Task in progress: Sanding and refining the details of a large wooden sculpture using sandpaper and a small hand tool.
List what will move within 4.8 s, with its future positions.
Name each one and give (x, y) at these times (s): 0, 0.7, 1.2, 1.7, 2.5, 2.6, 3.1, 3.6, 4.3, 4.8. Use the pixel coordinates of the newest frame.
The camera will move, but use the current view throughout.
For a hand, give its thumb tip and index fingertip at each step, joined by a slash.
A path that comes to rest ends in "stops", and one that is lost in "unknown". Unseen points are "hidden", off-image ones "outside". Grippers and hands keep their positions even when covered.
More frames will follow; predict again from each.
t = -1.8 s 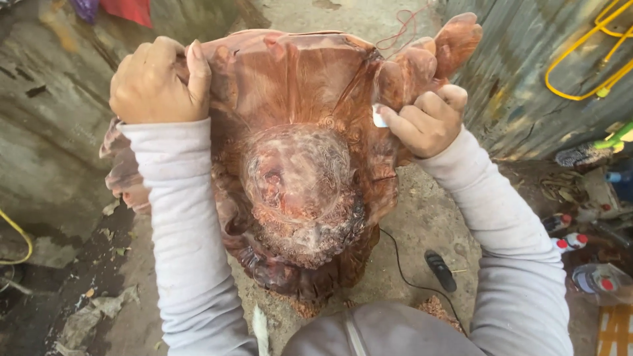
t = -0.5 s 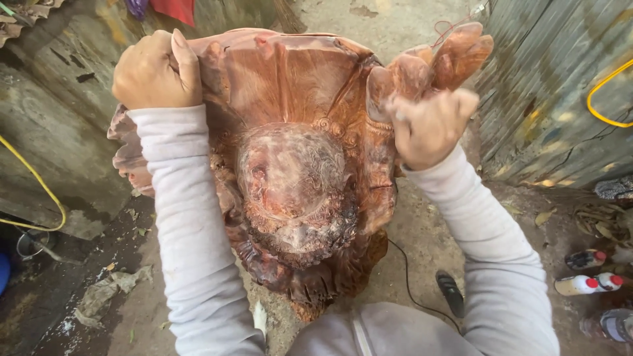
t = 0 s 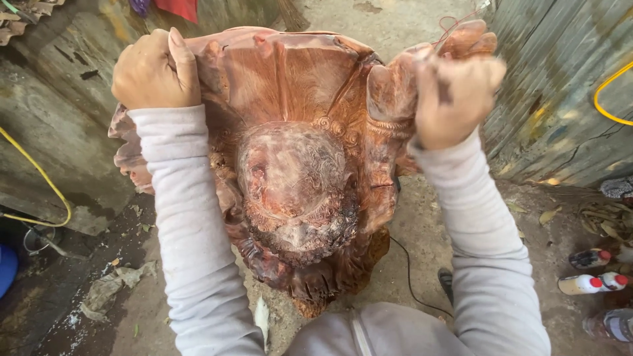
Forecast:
small folded piece of sandpaper: (427, 65) (389, 84) (407, 117) (393, 133) (312, 58) (358, 84) (406, 128) (439, 105) (419, 129) (448, 119)
left hand: (170, 34)/(168, 68) (164, 36)/(169, 64) (248, 55)/(230, 32) (399, 179)/(384, 122) (316, 71)/(314, 45) (347, 93)/(347, 76) (402, 124)/(398, 107) (441, 112)/(437, 116) (416, 125)/(404, 125) (444, 125)/(432, 122)
right hand: (426, 67)/(430, 93) (389, 79)/(391, 91) (409, 126)/(413, 124) (394, 148)/(398, 133) (397, 178)/(388, 176) (398, 180)/(387, 177) (393, 190)/(383, 192) (411, 200)/(403, 198) (411, 199)/(403, 198) (408, 195)/(397, 198)

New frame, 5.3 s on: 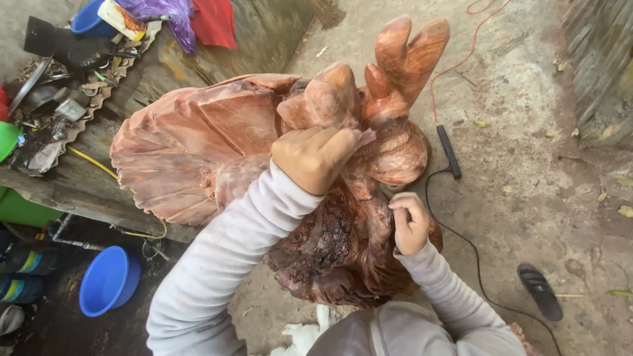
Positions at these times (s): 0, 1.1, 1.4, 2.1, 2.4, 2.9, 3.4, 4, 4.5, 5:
small folded piece of sandpaper: (366, 136) (371, 100) (360, 96) (348, 113) (376, 73) (373, 118) (368, 115) (381, 60) (393, 77) (385, 114)
left hand: (361, 135)/(350, 141) (318, 119)/(319, 97) (311, 65)/(332, 66) (280, 64)/(298, 53) (283, 68)/(302, 56) (283, 69)/(310, 69) (280, 73)/(309, 75) (277, 72)/(312, 78) stops
right hand: (400, 201)/(389, 206) (386, 117)/(377, 96) (364, 114)/(360, 99) (360, 119)/(350, 98) (383, 76)/(375, 66) (399, 108)/(374, 97) (381, 110)/(362, 95) (405, 81)/(390, 57) (405, 88)/(394, 68) (400, 115)/(389, 96)

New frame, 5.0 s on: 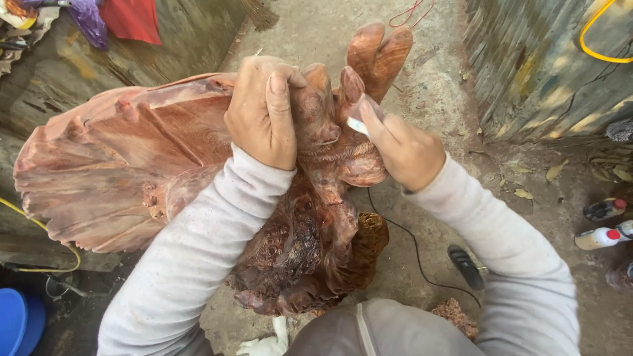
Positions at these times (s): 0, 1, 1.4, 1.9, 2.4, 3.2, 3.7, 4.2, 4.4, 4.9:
small folded piece of sandpaper: (358, 122) (367, 107) (403, 61) (372, 96) (376, 95) (363, 115) (363, 118) (363, 115) (357, 95) (343, 66)
left hand: (269, 78)/(302, 87) (272, 75)/(302, 86) (273, 77)/(303, 86) (273, 76)/(301, 85) (275, 78)/(301, 87) (271, 81)/(294, 89) (262, 88)/(290, 95) (258, 94)/(284, 98) (266, 87)/(290, 94) (273, 83)/(299, 87)
right hand: (372, 123)/(362, 104) (374, 127)/(367, 105) (409, 74)/(408, 56) (367, 92)/(375, 94) (374, 87)/(390, 82) (353, 107)/(357, 111) (361, 108)/(369, 110) (360, 112)/(367, 115) (360, 95)/(367, 93) (359, 63)/(363, 70)

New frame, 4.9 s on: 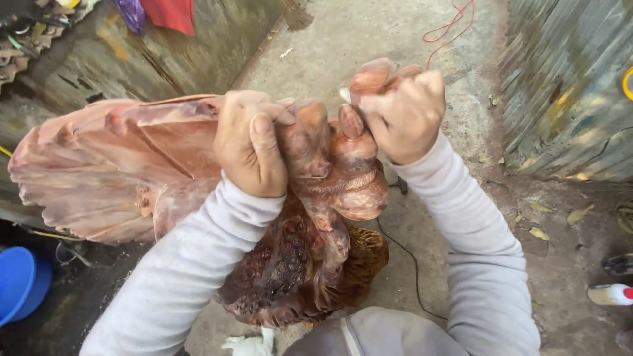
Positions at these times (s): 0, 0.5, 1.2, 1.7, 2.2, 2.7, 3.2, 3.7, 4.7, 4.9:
small folded piece of sandpaper: (348, 96) (348, 63) (378, 102) (413, 87) (408, 100) (411, 79) (419, 90) (389, 179) (370, 222) (346, 215)
right hand: (364, 95)/(368, 103) (350, 73)/(366, 84) (385, 92)/(396, 106) (412, 81)/(417, 98) (407, 93)/(409, 112) (412, 78)/(421, 101) (405, 87)/(416, 101) (395, 180)/(400, 187) (368, 216)/(380, 218) (352, 217)/(364, 218)

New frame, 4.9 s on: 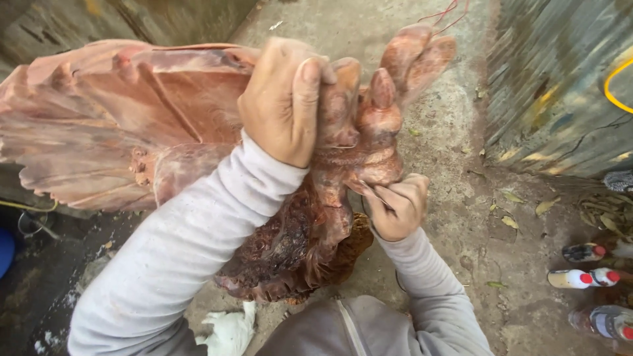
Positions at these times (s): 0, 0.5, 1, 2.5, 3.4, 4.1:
small folded piece of sandpaper: (360, 188) (385, 208) (406, 199) (405, 181) (350, 228) (340, 211)
left hand: (306, 69)/(326, 81) (317, 71)/(338, 86) (318, 70)/(339, 86) (318, 72)/(339, 86) (318, 75)/(326, 66) (269, 200)/(267, 180)
right hand: (365, 191)/(379, 192) (374, 198)/(385, 203) (389, 200)/(400, 200) (409, 174)/(411, 183) (344, 222)/(353, 225) (339, 206)/(346, 221)

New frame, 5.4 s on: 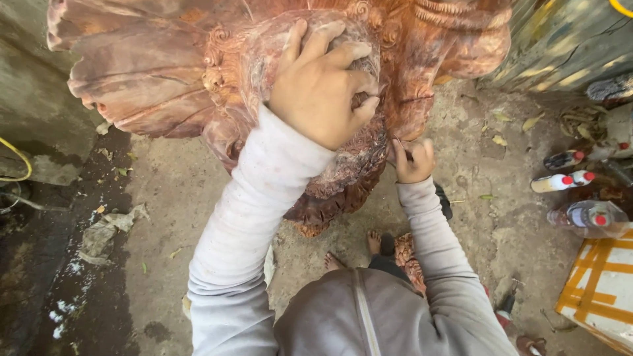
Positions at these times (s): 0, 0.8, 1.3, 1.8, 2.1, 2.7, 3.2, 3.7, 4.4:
small folded piece of sandpaper: (397, 148) (386, 158) (396, 154) (412, 138) (417, 141) (411, 145) (406, 146) (439, 108) (430, 118)
left hand: (377, 100)/(371, 96) (368, 105)/(369, 97) (370, 104)/(373, 88) (383, 151)/(371, 130) (368, 163)/(361, 146) (365, 167)/(356, 149) (363, 169)/(349, 150) stops
right hand: (393, 143)/(400, 153) (378, 157)/(383, 163) (389, 146)/(395, 150) (410, 134)/(420, 137) (411, 135)/(422, 137) (406, 142)/(415, 142) (400, 146)/(409, 146) (436, 110)/(432, 105) (431, 113)/(423, 112)

